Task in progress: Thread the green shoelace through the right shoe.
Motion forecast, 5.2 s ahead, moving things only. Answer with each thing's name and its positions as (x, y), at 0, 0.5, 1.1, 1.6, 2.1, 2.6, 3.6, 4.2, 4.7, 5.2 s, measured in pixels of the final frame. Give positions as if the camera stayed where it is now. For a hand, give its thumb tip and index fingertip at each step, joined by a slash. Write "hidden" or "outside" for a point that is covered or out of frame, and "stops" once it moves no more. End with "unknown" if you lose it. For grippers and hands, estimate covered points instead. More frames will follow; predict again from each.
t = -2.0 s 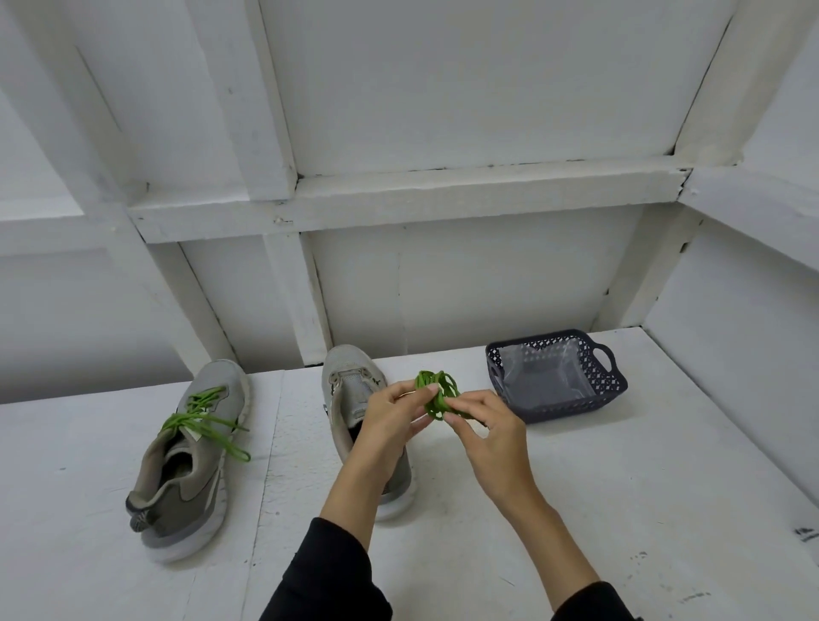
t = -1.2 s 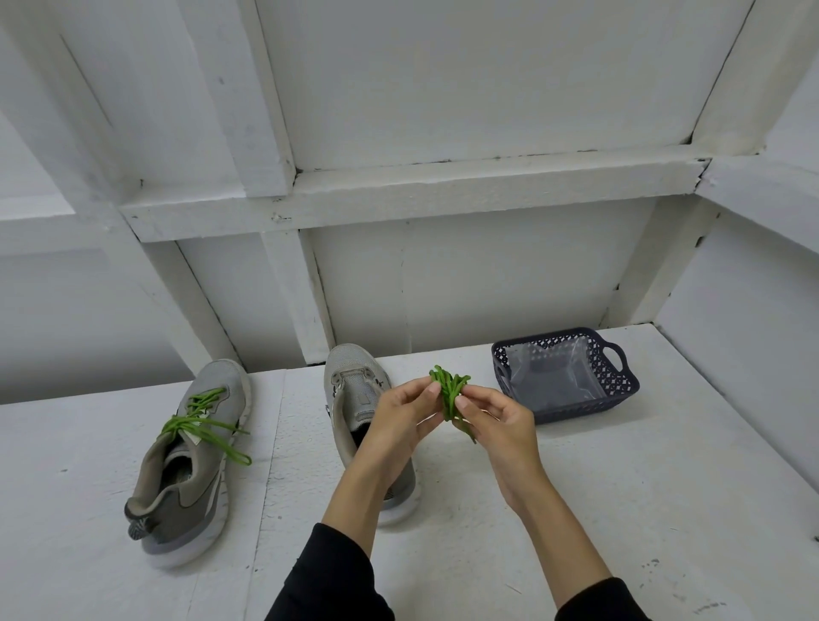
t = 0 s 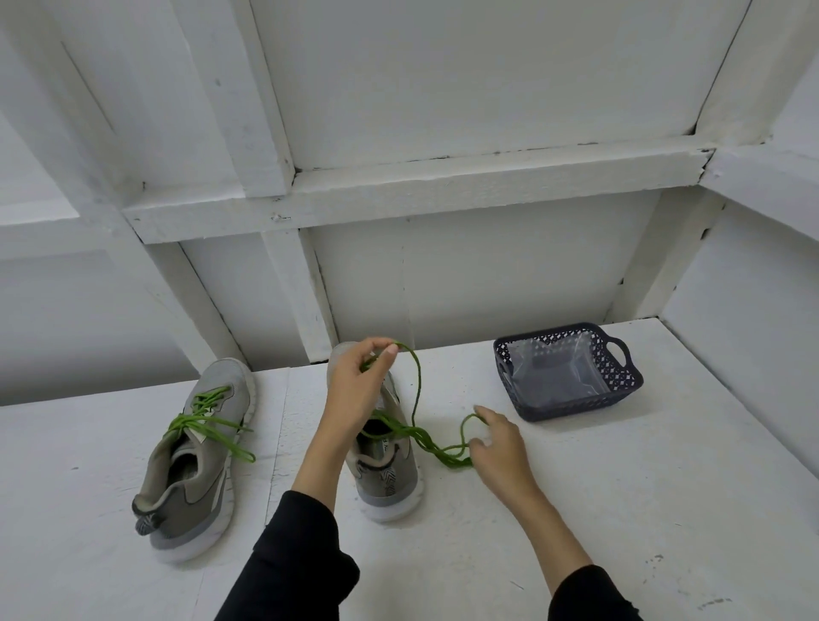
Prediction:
loose green shoelace: (425, 438) (451, 373) (403, 407) (436, 409) (379, 392) (394, 397) (387, 381) (351, 382) (369, 384) (395, 382)
left hand: (393, 342)/(403, 344) (332, 340)/(344, 341) (369, 363)/(377, 361) (355, 379)/(369, 376) (287, 335)/(296, 356) (289, 345)/(272, 369) (291, 343)/(310, 351) (279, 323)/(296, 331) (311, 367)/(279, 358) (386, 366)/(388, 367)
right hand: (473, 438)/(473, 403) (481, 373)/(471, 367) (407, 392)/(412, 357) (364, 386)/(360, 376) (460, 341)/(455, 358) (477, 347)/(464, 363) (462, 375)/(460, 367) (398, 364)/(395, 378) (441, 375)/(429, 388) (407, 342)/(407, 344)

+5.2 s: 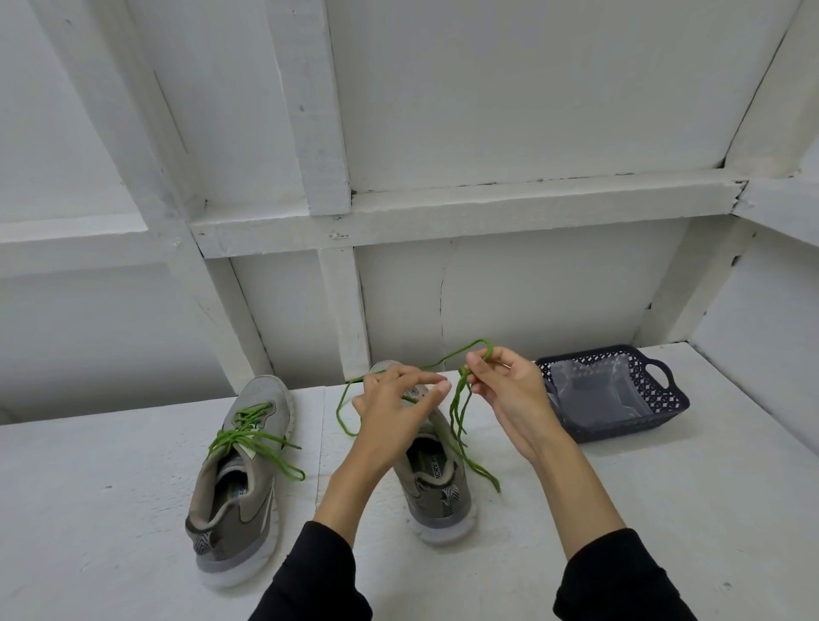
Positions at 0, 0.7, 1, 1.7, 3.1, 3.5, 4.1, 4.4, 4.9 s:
loose green shoelace: (458, 397) (436, 419) (425, 413) (408, 387) (386, 387) (385, 385) (483, 373) (472, 431) (516, 433)
left hand: (452, 380)/(450, 381) (407, 376)/(415, 389) (365, 374)/(385, 358) (353, 369)/(352, 395) (289, 395)/(310, 382) (386, 413)/(405, 406) (385, 414)/(404, 411) (400, 397)/(403, 385) (414, 421)/(405, 395)
right hand: (468, 357)/(467, 359) (491, 349)/(479, 351) (507, 370)/(500, 381) (394, 406)/(398, 418) (480, 383)/(483, 381) (392, 393)/(392, 378) (513, 378)/(512, 380) (488, 405)/(480, 390) (449, 390)/(444, 402)

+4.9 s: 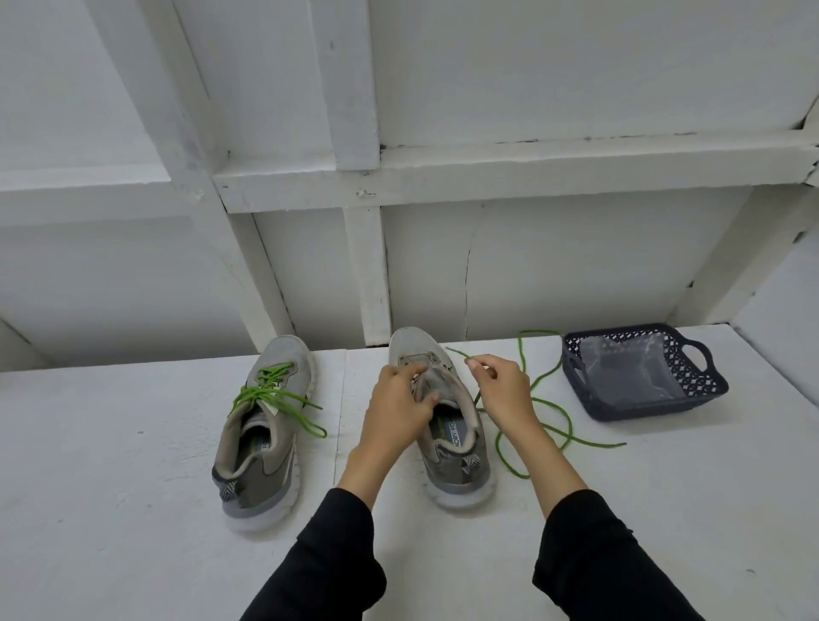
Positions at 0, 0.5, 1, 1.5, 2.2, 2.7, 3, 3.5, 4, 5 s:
loose green shoelace: (540, 407) (534, 414) (525, 406) (519, 400) (471, 393) (513, 402) (514, 401) (516, 402) (518, 402) (486, 388)
gray sneaker, unlaced: (443, 417) (432, 449) stops
left hand: (436, 389)/(427, 363) (410, 381)/(415, 392) (424, 379)/(426, 376) (415, 377)/(417, 383) (409, 379)/(399, 382) (393, 385)/(397, 384) (392, 388)/(396, 384) (389, 384)/(395, 385) (388, 378)/(392, 381) (367, 341)/(367, 354)
right hand: (473, 360)/(467, 372) (451, 382)/(448, 386) (445, 373)/(443, 374) (431, 369)/(425, 367) (441, 295)/(435, 295) (408, 381)/(405, 391) (403, 384)/(399, 389) (403, 386)/(398, 382) (400, 390)/(396, 385) (426, 392)/(442, 392)

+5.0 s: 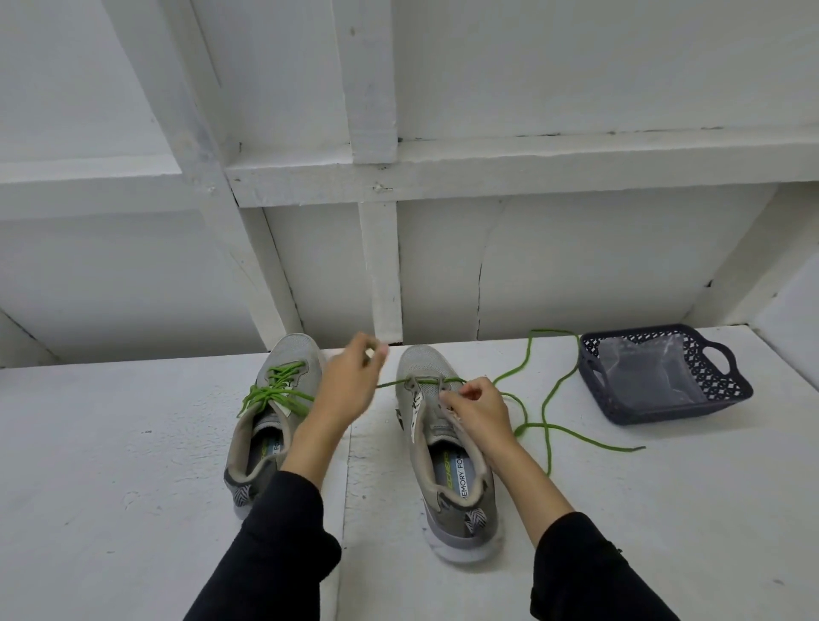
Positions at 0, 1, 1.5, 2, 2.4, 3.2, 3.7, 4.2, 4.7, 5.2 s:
loose green shoelace: (505, 391) (515, 407) (513, 407) (483, 394) (458, 387) (452, 385) (451, 382) (452, 379) (487, 378) (451, 378)
left hand: (382, 341)/(382, 354) (403, 373)/(407, 381) (406, 378)/(409, 383) (403, 376)/(409, 381) (354, 353)/(358, 354) (342, 331)/(343, 349) (368, 339)/(376, 359) (368, 354)/(376, 358) (408, 328)/(424, 342) (397, 340)/(377, 336)
right hand: (441, 394)/(457, 394) (575, 410)/(571, 404) (531, 414)/(538, 418) (490, 363)/(498, 367) (443, 398)/(471, 402) (446, 398)/(470, 403) (446, 397)/(470, 403) (472, 365)/(473, 374) (462, 357)/(443, 381) (457, 350)/(453, 366)

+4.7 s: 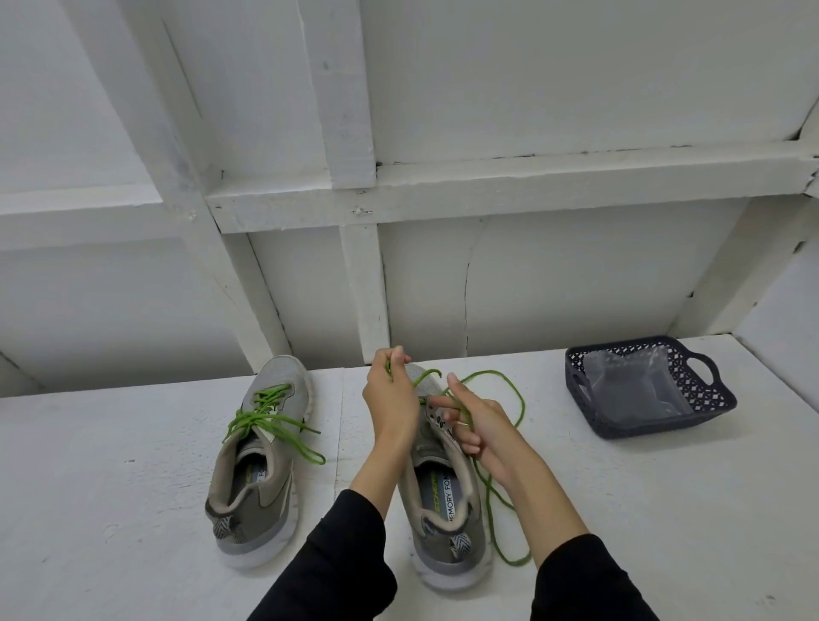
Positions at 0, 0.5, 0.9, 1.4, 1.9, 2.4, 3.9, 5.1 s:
loose green shoelace: (471, 397) (435, 397) (436, 388) (434, 396) (426, 396) (436, 405) (472, 378) (491, 441)
left hand: (391, 348)/(407, 362) (381, 360)/(362, 356) (430, 365)/(437, 370) (412, 383)/(419, 376) (425, 376)/(436, 373) (426, 382)/(434, 394) (424, 353)/(427, 379) (430, 357)/(428, 380)
right hand: (446, 376)/(428, 400) (441, 369)/(437, 385) (429, 384)/(428, 395) (456, 375)/(450, 368) (429, 379)/(450, 377) (444, 376)/(441, 371) (510, 343)/(492, 353) (456, 346)/(443, 355)

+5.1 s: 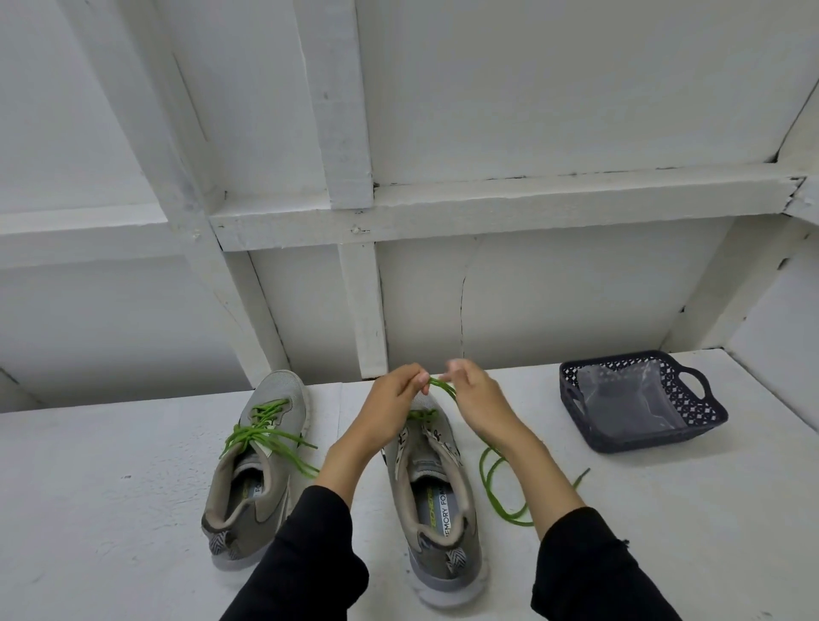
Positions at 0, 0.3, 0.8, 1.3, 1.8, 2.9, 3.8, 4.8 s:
loose green shoelace: (486, 455) (482, 454) (462, 421) (459, 416) (474, 432) (455, 423) (432, 414) (421, 412)
left hand: (426, 371)/(423, 394) (410, 385)/(426, 392) (402, 402)/(413, 404) (397, 408)/(405, 398) (401, 393)/(417, 388) (345, 338)/(361, 359) (351, 347)/(368, 367) (394, 397)/(402, 398)
right hand: (451, 361)/(439, 369) (448, 350)/(455, 380) (424, 323)/(439, 353) (406, 308)/(427, 330) (478, 342)/(486, 369) (458, 351)/(469, 384) (452, 365)/(459, 398) (417, 428)/(437, 422)

